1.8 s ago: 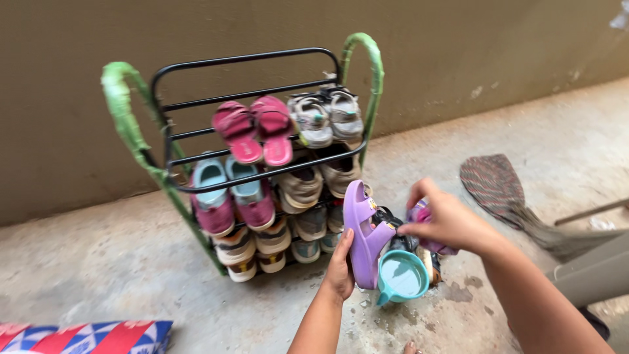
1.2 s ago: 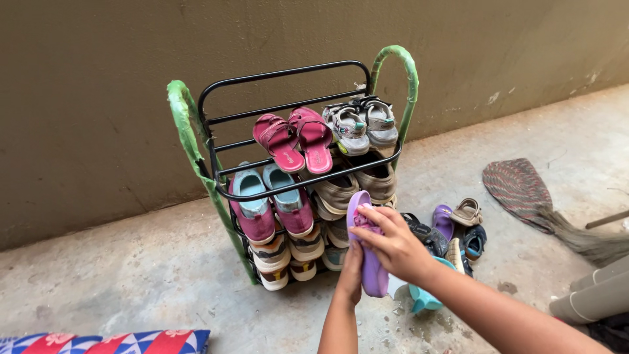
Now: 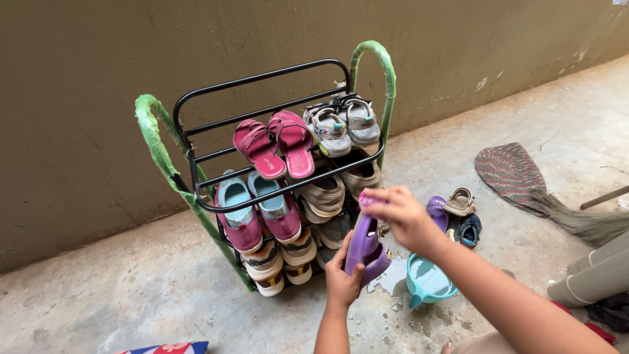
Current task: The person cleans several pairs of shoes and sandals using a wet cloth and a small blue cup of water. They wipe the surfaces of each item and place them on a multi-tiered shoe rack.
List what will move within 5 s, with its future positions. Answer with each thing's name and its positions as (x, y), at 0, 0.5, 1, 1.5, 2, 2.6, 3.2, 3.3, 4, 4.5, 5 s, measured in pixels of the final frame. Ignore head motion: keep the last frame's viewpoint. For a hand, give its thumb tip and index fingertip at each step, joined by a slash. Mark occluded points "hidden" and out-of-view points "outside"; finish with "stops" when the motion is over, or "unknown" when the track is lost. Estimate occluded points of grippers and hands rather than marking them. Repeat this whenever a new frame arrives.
purple slide sandal: (366, 248) (370, 249) (371, 255) (367, 249) (351, 228) (357, 228) (359, 231) (357, 230) (357, 233) (378, 251) (370, 277)
pink patterned cloth: (368, 201) (369, 202) (378, 209) (360, 220) (336, 245) (341, 243) (344, 242) (340, 256) (353, 227) (399, 209) (364, 225)
left hand: (362, 266)/(351, 233) (370, 270)/(356, 233) (367, 277)/(361, 239) (386, 274)/(354, 227) (322, 247)/(348, 239) (366, 269)/(343, 234) (367, 281)/(348, 233) (361, 280)/(343, 230) (360, 287)/(346, 231) (365, 302)/(364, 242) (373, 285)/(368, 246)
right hand: (381, 216)/(365, 209) (382, 219)/(366, 212) (380, 217)/(369, 207) (373, 241)/(364, 227) (352, 276)/(333, 255) (368, 254)/(347, 251) (369, 257)/(348, 256) (368, 271)/(343, 273) (372, 246)/(349, 242) (400, 205)/(394, 205) (367, 253)/(362, 233)

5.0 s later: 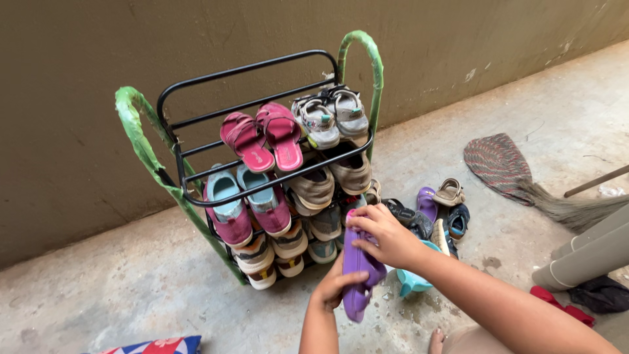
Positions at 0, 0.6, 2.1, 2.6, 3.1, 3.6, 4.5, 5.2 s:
purple slide sandal: (360, 267) (358, 262) (352, 259) (354, 261) (358, 260) (356, 261) (354, 220) (351, 230)
pink patterned cloth: (353, 215) (354, 216) (357, 225) (346, 235) (355, 226) (351, 227) (354, 222) (368, 190)
left hand: (362, 275)/(357, 237) (343, 254)/(349, 227) (340, 270)/(344, 227) (343, 267)/(341, 226) (346, 270)/(330, 219) (334, 279)/(327, 219) (319, 245)/(335, 224) (332, 251)/(333, 228)
right hand: (356, 243)/(350, 224) (359, 225)/(348, 217) (371, 231)/(355, 222) (359, 244)/(347, 237) (357, 231)/(352, 228) (356, 236)/(349, 235) (364, 235)/(349, 225) (374, 211)/(356, 198)

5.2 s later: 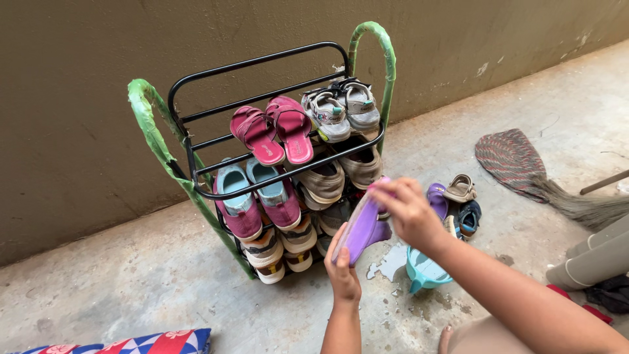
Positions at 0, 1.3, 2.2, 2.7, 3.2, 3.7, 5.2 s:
purple slide sandal: (364, 224) (358, 217) (362, 221) (365, 226) (360, 230) (353, 240) (373, 251)
pink patterned cloth: (381, 184) hidden (360, 212) (370, 208) (380, 203) (390, 198) (386, 210)
left hand: (345, 245)/(346, 223) (327, 241)/(341, 221) (342, 254)/(346, 225) (337, 259)/(351, 227) (343, 254)/(357, 233) (330, 241)/(360, 230) (344, 241)/(384, 239)
right hand: (388, 206)/(370, 192) (363, 270)/(339, 264) (375, 229)/(355, 220) (393, 196)/(384, 192) (385, 201)/(373, 202) (384, 211)/(381, 186) (379, 213)/(378, 201)

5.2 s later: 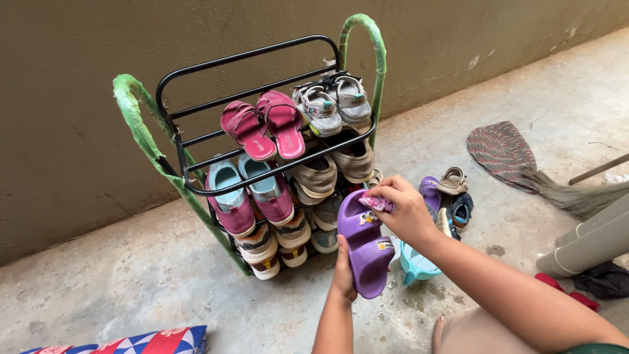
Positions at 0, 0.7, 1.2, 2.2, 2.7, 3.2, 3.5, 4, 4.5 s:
purple slide sandal: (365, 244) (365, 243) (357, 240) (353, 243) (326, 246) (322, 238) (344, 234) (357, 233) (362, 239)
pink patterned cloth: (376, 203) (386, 196) (395, 191) (349, 228) (373, 208) (354, 236) (372, 204) (352, 217) (362, 220)
left hand: (336, 235)/(376, 232) (342, 244)/(364, 235) (345, 250)/(355, 233) (352, 262)/(341, 222) (297, 244)/(346, 216) (294, 233)/(338, 214) (310, 232)/(351, 216) (332, 235)/(357, 218) (332, 235)/(361, 221)
right hand: (369, 206)/(369, 194) (375, 200)/(379, 191) (385, 193)/(381, 180) (366, 244)/(353, 241) (375, 219)/(360, 206) (367, 242)/(339, 230) (372, 211)/(360, 191) (368, 242)/(344, 228) (375, 234)/(353, 229)

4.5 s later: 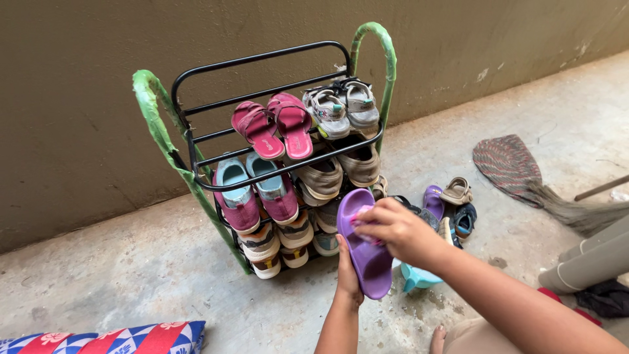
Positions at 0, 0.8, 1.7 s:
purple slide sandal: (365, 243) (365, 243) (336, 227)
pink patterned cloth: (366, 223) (358, 223) (358, 238)
left hand: (334, 237)/(364, 225) (337, 235)/(361, 224) (312, 235)/(338, 222)
right hand: (378, 238)/(357, 231) (368, 231)/(351, 228) (364, 261)/(341, 256)

